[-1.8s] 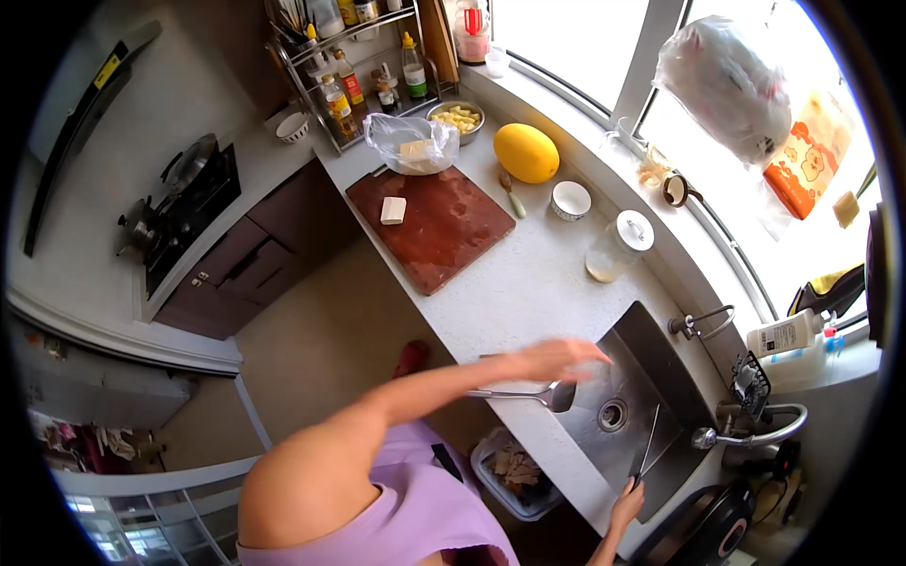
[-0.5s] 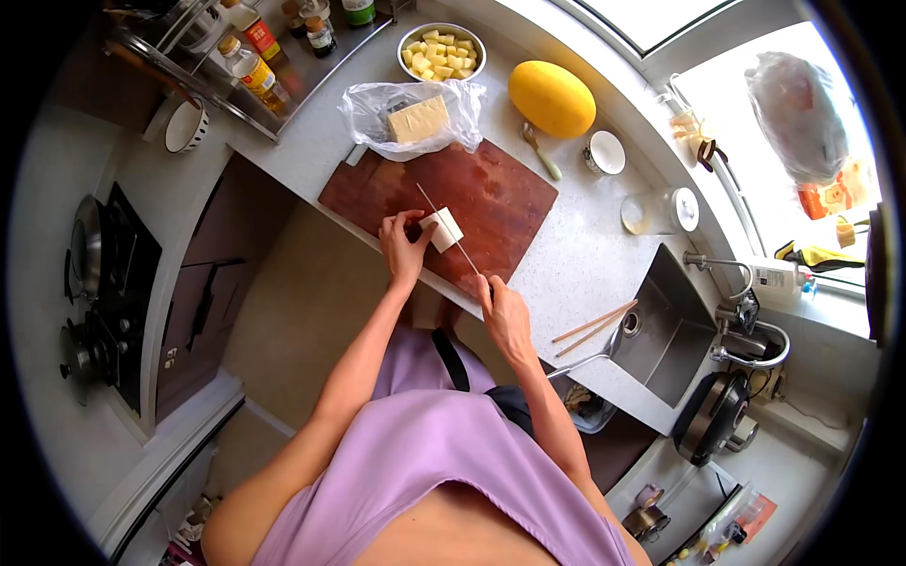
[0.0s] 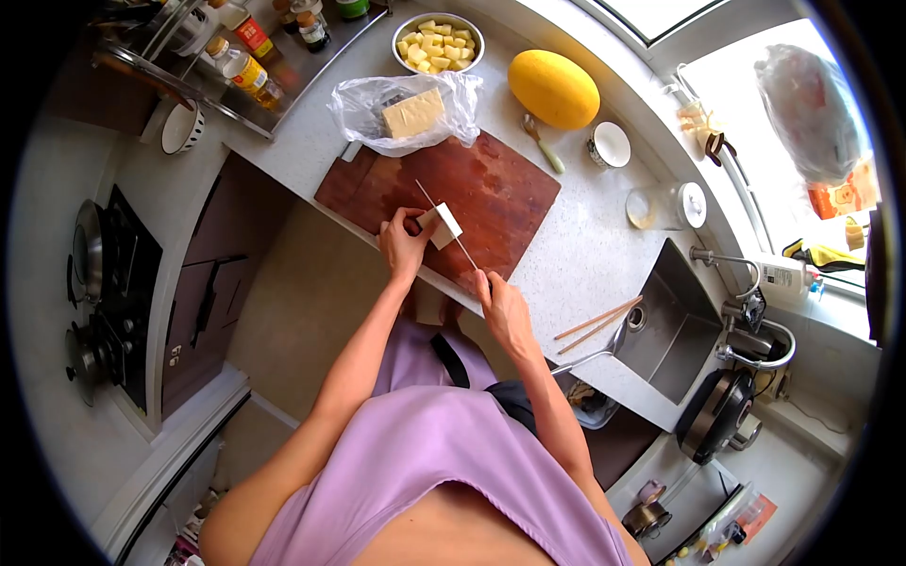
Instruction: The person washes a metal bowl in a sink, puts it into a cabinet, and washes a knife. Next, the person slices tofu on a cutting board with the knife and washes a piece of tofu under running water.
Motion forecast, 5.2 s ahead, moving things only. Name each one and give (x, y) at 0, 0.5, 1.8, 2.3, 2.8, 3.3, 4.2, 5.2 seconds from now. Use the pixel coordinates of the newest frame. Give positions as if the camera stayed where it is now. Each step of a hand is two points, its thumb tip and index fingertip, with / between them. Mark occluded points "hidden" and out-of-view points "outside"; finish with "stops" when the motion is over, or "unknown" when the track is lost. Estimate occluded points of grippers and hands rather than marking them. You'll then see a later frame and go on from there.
cleaver with black handle: (450, 232) (453, 223) (451, 234) (477, 262) (521, 279) (544, 265) (554, 281) (512, 251)
small piece of white tofu: (440, 225) (438, 227) (448, 225) (452, 236) (501, 219) (611, 519) (460, 217) (460, 212)
left hand: (434, 221)/(420, 216) (435, 221)/(418, 217) (406, 206)/(397, 199) (456, 251)/(465, 226) (488, 186)/(531, 212) (532, 562)/(631, 503) (453, 227)/(481, 211) (462, 230)/(461, 193)
right hand: (478, 274)/(485, 288) (481, 263)/(485, 281) (478, 272)/(498, 284) (486, 288)/(515, 291) (537, 321)/(560, 329) (558, 317)/(574, 329) (563, 329)/(571, 344) (522, 303)/(520, 320)

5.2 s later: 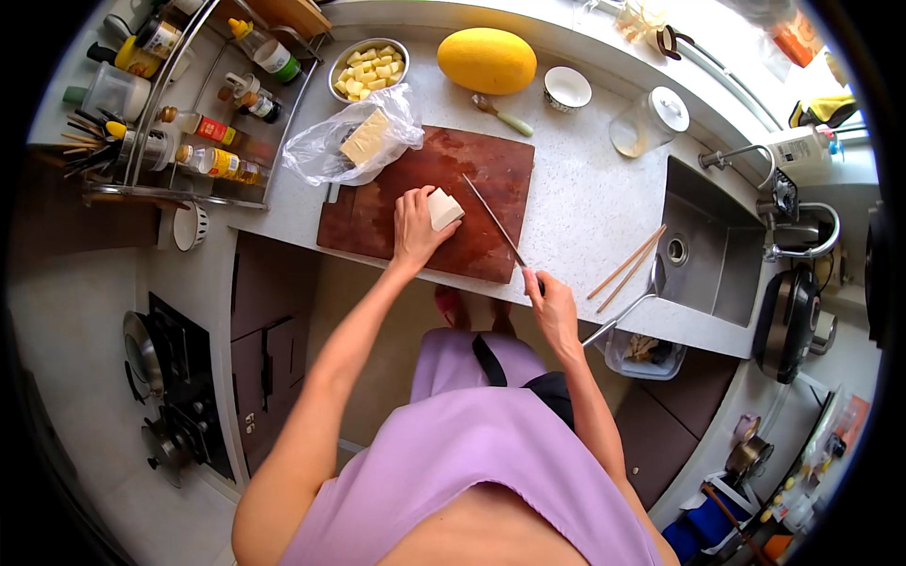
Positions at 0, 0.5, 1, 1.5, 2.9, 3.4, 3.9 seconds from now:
cleaver with black handle: (498, 226) (467, 213) (483, 207) (517, 219) (468, 201) (456, 204) (445, 211)
left hand: (451, 224)/(434, 191) (442, 232)/(415, 212) (445, 234)/(437, 213) (456, 234)/(456, 215) (417, 218)/(410, 185) (420, 214)/(413, 190) (422, 196)/(414, 192)
right hand: (524, 272)/(533, 291) (492, 251)/(506, 268) (509, 249)/(516, 271) (539, 262)/(538, 287) (497, 237)/(508, 257) (485, 243)/(504, 258) (474, 248)/(491, 264)

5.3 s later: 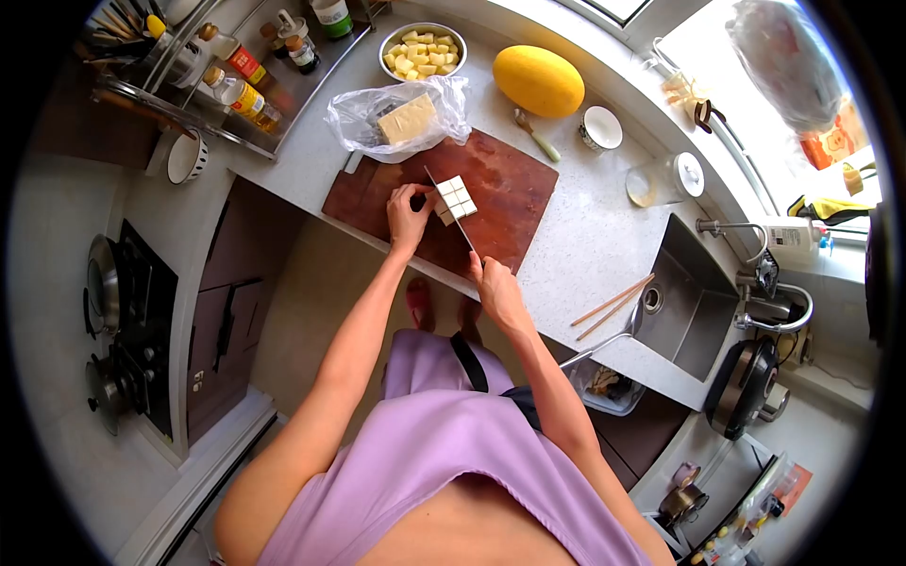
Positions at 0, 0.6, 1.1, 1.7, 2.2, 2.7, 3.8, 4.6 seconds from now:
cleaver with black handle: (454, 216) (497, 213) (523, 215) (504, 211) (513, 200) stops
small piece of white tofu: (453, 201) (453, 200) (455, 192) (509, 167) (601, 132) stops
large textured tofu block: (408, 120) (408, 120) (408, 120) (408, 120) (408, 120) (408, 120) (420, 122) (382, 91)
clear plastic bag: (398, 119) (398, 119) (398, 119) (398, 119) (398, 119) (398, 119) (424, 120) (402, 111)
left hand: (434, 195)/(428, 191) (457, 218)/(437, 175) (469, 210)/(476, 193) (524, 132)/(530, 153) (627, 130)/(620, 120) (598, 119)/(615, 126) (419, 142)/(415, 118) (379, 78)/(381, 85)
right hand: (473, 257)/(484, 276) (508, 265)/(526, 274) (526, 262)/(545, 266) (507, 247)/(522, 240) (539, 245)/(554, 226) (583, 245)/(591, 233) (476, 123)/(477, 112) (433, 117)/(429, 120)

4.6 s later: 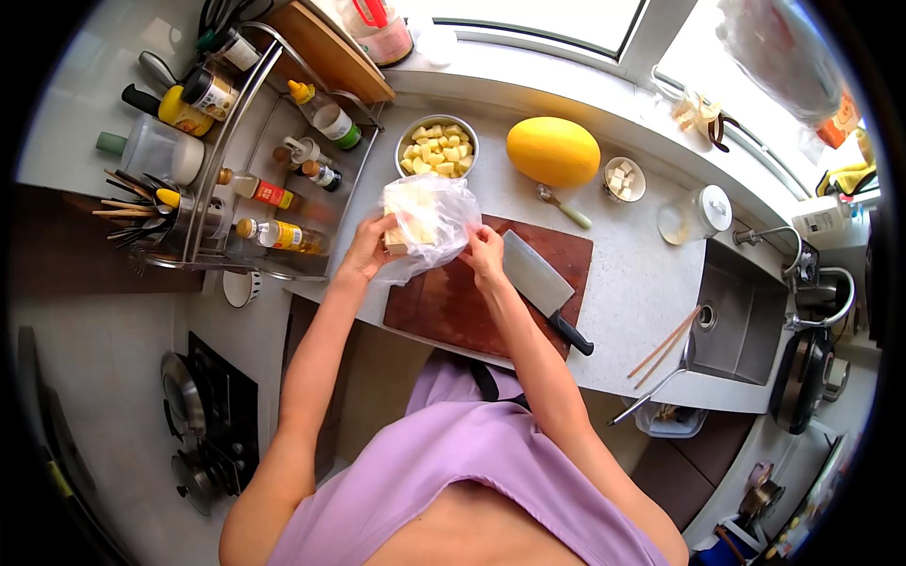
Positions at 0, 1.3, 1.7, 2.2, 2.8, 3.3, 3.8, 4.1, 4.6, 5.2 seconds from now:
large textured tofu block: (409, 221) (509, 261) (473, 271) (491, 275) (502, 282) (513, 296) (501, 285) (485, 293) (534, 304) (724, 380)
clear plastic bag: (433, 224) (664, 278) stops
left hand: (403, 216)/(407, 211) (508, 257)/(510, 257) (459, 268)/(479, 258) (472, 273)/(491, 260) (502, 308)/(498, 257) (510, 320)/(503, 269) (503, 319)/(486, 253) (483, 313)/(482, 261) (530, 308)/(540, 285) (727, 384)/(722, 368)
right hand: (463, 224)/(461, 226) (610, 327)/(621, 313) (528, 326)/(553, 286) (493, 342)/(517, 291) (510, 318)/(545, 269) (531, 289)/(537, 261) (568, 281)/(555, 273) (579, 307)/(573, 313) (641, 362)/(637, 362) (772, 360)/(758, 352)

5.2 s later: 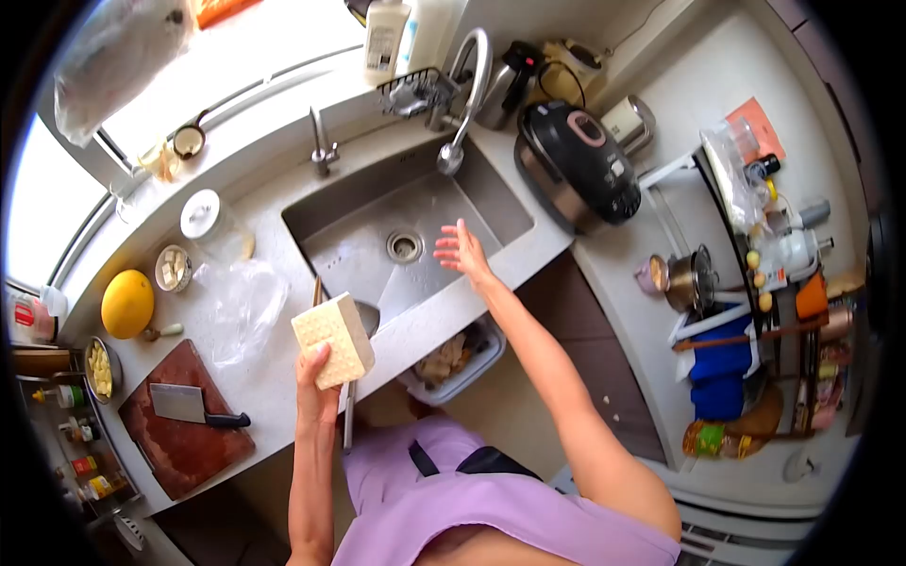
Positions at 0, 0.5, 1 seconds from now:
large textured tofu block: (333, 341) (437, 225) (444, 202)
left hand: (322, 349)/(327, 329) (441, 224)/(429, 218) (453, 198)/(427, 196)
right hand: (460, 217)/(442, 229) (480, 96)/(474, 116) (461, 101)/(455, 117)

